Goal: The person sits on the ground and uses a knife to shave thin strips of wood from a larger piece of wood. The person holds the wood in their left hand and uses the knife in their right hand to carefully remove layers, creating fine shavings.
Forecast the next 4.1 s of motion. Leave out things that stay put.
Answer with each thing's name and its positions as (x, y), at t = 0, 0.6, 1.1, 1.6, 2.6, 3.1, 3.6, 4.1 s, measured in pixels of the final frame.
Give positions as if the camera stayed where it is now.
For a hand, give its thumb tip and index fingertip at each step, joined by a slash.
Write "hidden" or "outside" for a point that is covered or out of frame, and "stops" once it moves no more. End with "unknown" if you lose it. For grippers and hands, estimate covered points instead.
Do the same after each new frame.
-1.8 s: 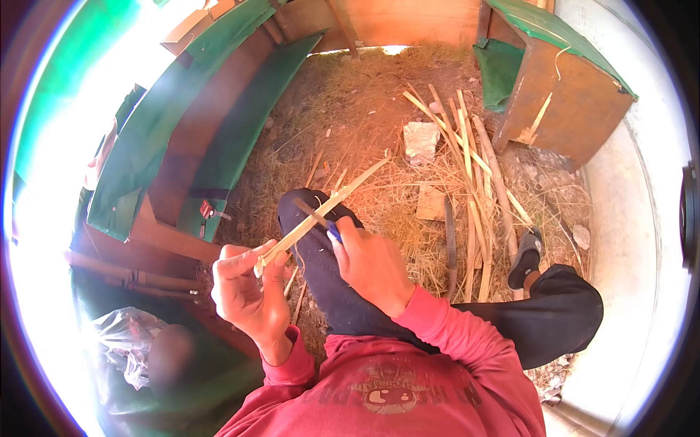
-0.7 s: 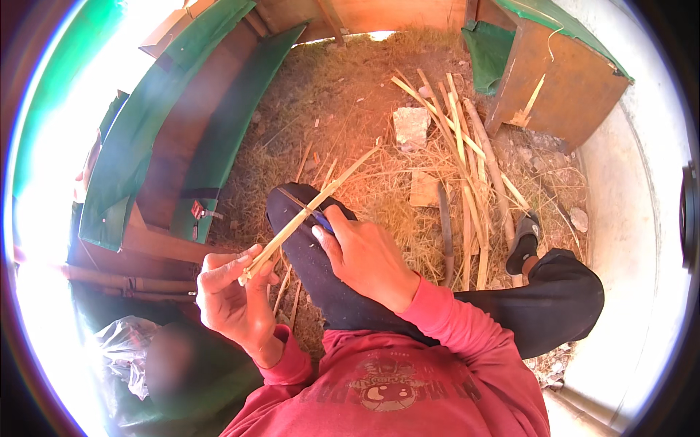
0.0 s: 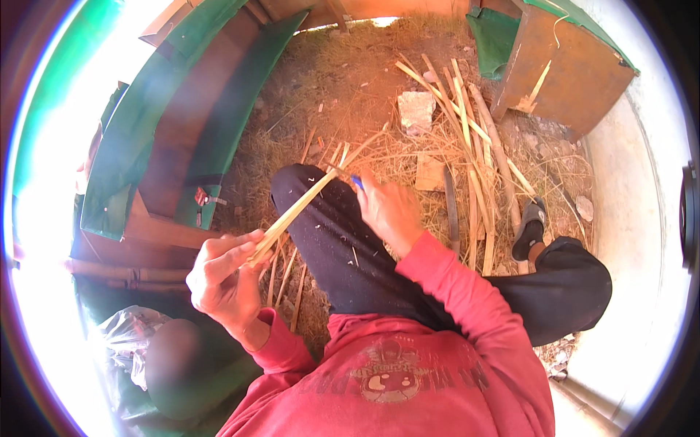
blue-handled knife: (355, 180) (356, 178) (343, 175) (312, 228) (393, 179) (374, 188) (417, 191) (384, 195)
left hand: (257, 246)/(243, 242) (255, 248)/(254, 243) (267, 241)/(242, 229) (269, 240)/(256, 236) (249, 243)/(241, 236) (263, 234)/(252, 229) (245, 263)/(236, 246) (272, 270)/(260, 248)
right hand: (359, 189)/(366, 179) (360, 186)/(369, 178) (341, 186)/(348, 177) (314, 244)/(320, 226) (389, 183)/(394, 184) (367, 195)/(377, 196) (413, 209)/(414, 201) (379, 211)/(383, 205)

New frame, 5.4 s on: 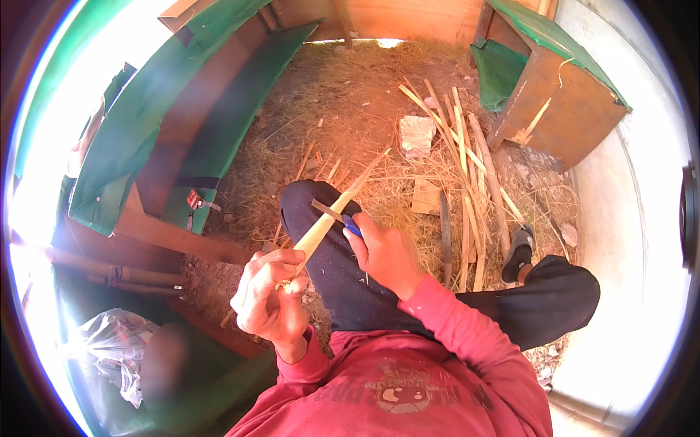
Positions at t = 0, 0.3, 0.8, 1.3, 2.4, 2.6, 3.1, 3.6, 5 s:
long pale wood strip: (332, 213) (326, 212) (334, 205) (339, 204) (347, 197) (345, 194) (341, 195) (336, 204) (323, 214)
blue-handled knife: (348, 222) (356, 218) (344, 237) (356, 220) (372, 218) (350, 219) (327, 263) (335, 249) (343, 236)
left hand: (295, 271)/(285, 264) (279, 266)/(272, 260) (288, 266)/(281, 263) (293, 269)/(284, 268) (290, 282)/(277, 267) (284, 281)/(270, 266) (286, 270)/(279, 280) (284, 265)/(277, 277) (270, 265)/(266, 256)
right hand: (344, 231)/(357, 223) (353, 228)/(366, 226) (349, 241)/(360, 235) (356, 231)/(367, 224) (380, 222)/(382, 219) (353, 230)/(361, 228) (331, 268)/(345, 261) (332, 259)/(350, 253) (337, 250)/(352, 250)

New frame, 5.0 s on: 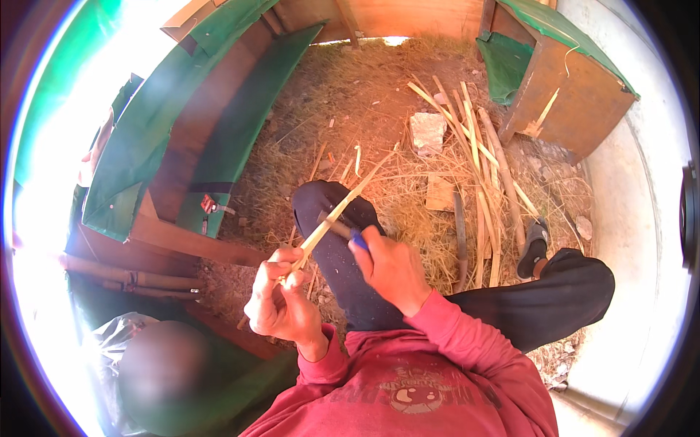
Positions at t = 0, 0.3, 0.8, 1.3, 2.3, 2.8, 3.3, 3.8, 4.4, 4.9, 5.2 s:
long pale wood strip: (334, 215) (343, 208) (344, 204) (358, 212) (338, 212) (345, 215) (346, 219) (346, 219) (355, 211) (351, 210) (342, 213)
blue-handled knife: (355, 236) (367, 228) (346, 243) (413, 205) (336, 250) (357, 228) (372, 219) (358, 234) (373, 225) (350, 252) (344, 248)
left hand: (283, 267)/(279, 258) (294, 268)/(285, 260) (293, 266)/(283, 267) (314, 270)/(306, 272) (291, 275)/(279, 263) (310, 282)/(293, 273) (313, 281)/(295, 269) (313, 279)/(297, 269) (316, 274)/(300, 278) (300, 277)/(284, 283) (291, 274)/(278, 281)
right hand: (350, 250)/(366, 250) (361, 244)/(377, 242) (357, 237)/(370, 233) (401, 211)/(411, 215) (346, 249)/(364, 248) (356, 242)/(373, 246) (363, 234)/(381, 238) (372, 231)/(388, 235) (368, 235)/(380, 237) (348, 262)/(363, 260) (344, 257)/(362, 253)

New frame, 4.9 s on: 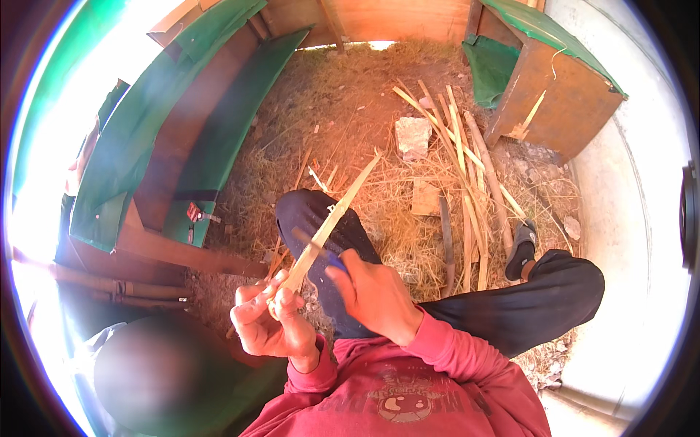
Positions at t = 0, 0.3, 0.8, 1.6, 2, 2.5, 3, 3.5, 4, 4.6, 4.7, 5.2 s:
long pale wood strip: (331, 221) (322, 224) (309, 231) (324, 224) (328, 223) (334, 228) (336, 224) (344, 219) (353, 228) (361, 220) (362, 214) (329, 222)
blue-handled knife: (334, 261) (327, 257) (328, 240) (341, 219) (333, 232) (334, 242) (334, 235) (350, 217) (365, 208) (410, 202) (453, 210) (330, 261)
left hand: (281, 289)/(266, 296) (272, 287)/(260, 294) (258, 281)/(249, 292) (261, 282)/(251, 289) (270, 289)/(254, 290) (273, 292)/(250, 291) (269, 285)/(250, 288) (276, 284)/(256, 284) (292, 270)/(278, 271) (297, 279)/(278, 282) (285, 283)/(266, 284) (270, 286)/(257, 292)
right hand: (331, 272)/(347, 268) (327, 267)/(345, 262) (325, 257)/(344, 253) (340, 228)/(359, 227) (332, 243)/(353, 240) (333, 256)/(354, 251) (338, 245)/(359, 244) (353, 225)/(365, 224) (365, 214)/(378, 212) (403, 206)/(405, 209) (430, 208)/(430, 212) (330, 272)/(340, 262)

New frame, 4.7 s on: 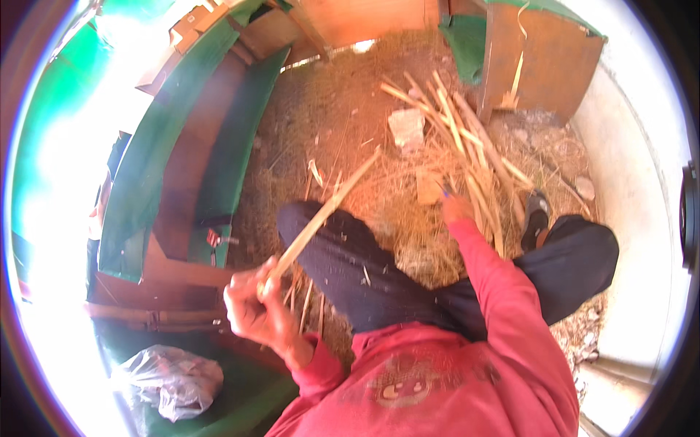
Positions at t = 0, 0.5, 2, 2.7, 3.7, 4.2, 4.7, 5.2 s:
long pale wood strip: (326, 211) (298, 223) (312, 225) (303, 225) (307, 218) (309, 201) (317, 198) (315, 194)
blue-handled knife: (446, 192) (314, 258) (371, 204) (334, 228) (363, 181) (349, 188) hidden hidden
left hand: (267, 279)/(255, 284) (256, 284)/(249, 291) (295, 295)/(271, 292) (281, 296)/(259, 290) (258, 302)/(249, 292) (248, 283)/(242, 277) (245, 311)/(240, 301) (249, 306)/(244, 296)
right hand: (422, 195)/(425, 200) (315, 268)/(323, 259) (354, 218)/(371, 219) (333, 239)/(352, 239) (371, 187)/(374, 192) (347, 194)/(362, 197) (375, 177)/(383, 189) (372, 181)/(382, 190)

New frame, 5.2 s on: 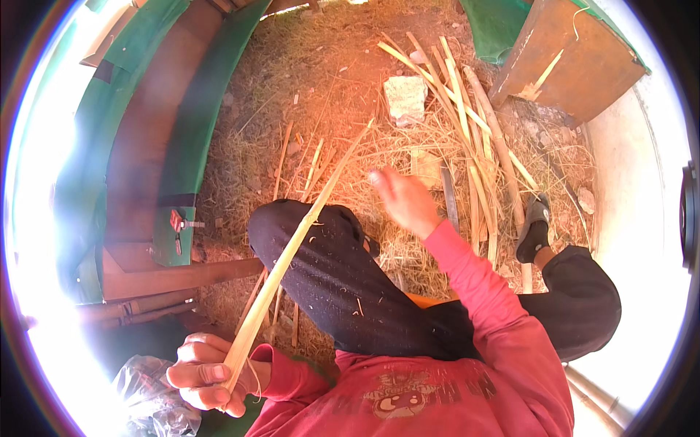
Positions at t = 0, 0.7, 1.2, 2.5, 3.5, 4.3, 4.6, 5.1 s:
long pale wood strip: (305, 224) (208, 229) (299, 195) (300, 240) (314, 217) (336, 169) (316, 202) (296, 219)
blue-handled knife: hidden (411, 137) (370, 183) (315, 294) (317, 296) (333, 240) (310, 288) (407, 188)
left hand: (237, 403)/(227, 389) (102, 385)/(95, 366) (237, 269)/(236, 277) (287, 307)/(269, 307) (282, 296)/(272, 299) (312, 246)/(294, 232) (276, 282)/(264, 280) (248, 300)/(243, 304)
right hand: (377, 177)/(386, 187) (414, 166)/(402, 150) (381, 208)/(377, 188) (330, 313)/(324, 284) (329, 321)/(340, 298) (342, 261)/(350, 240) (327, 311)/(334, 288) (412, 204)/(419, 199)

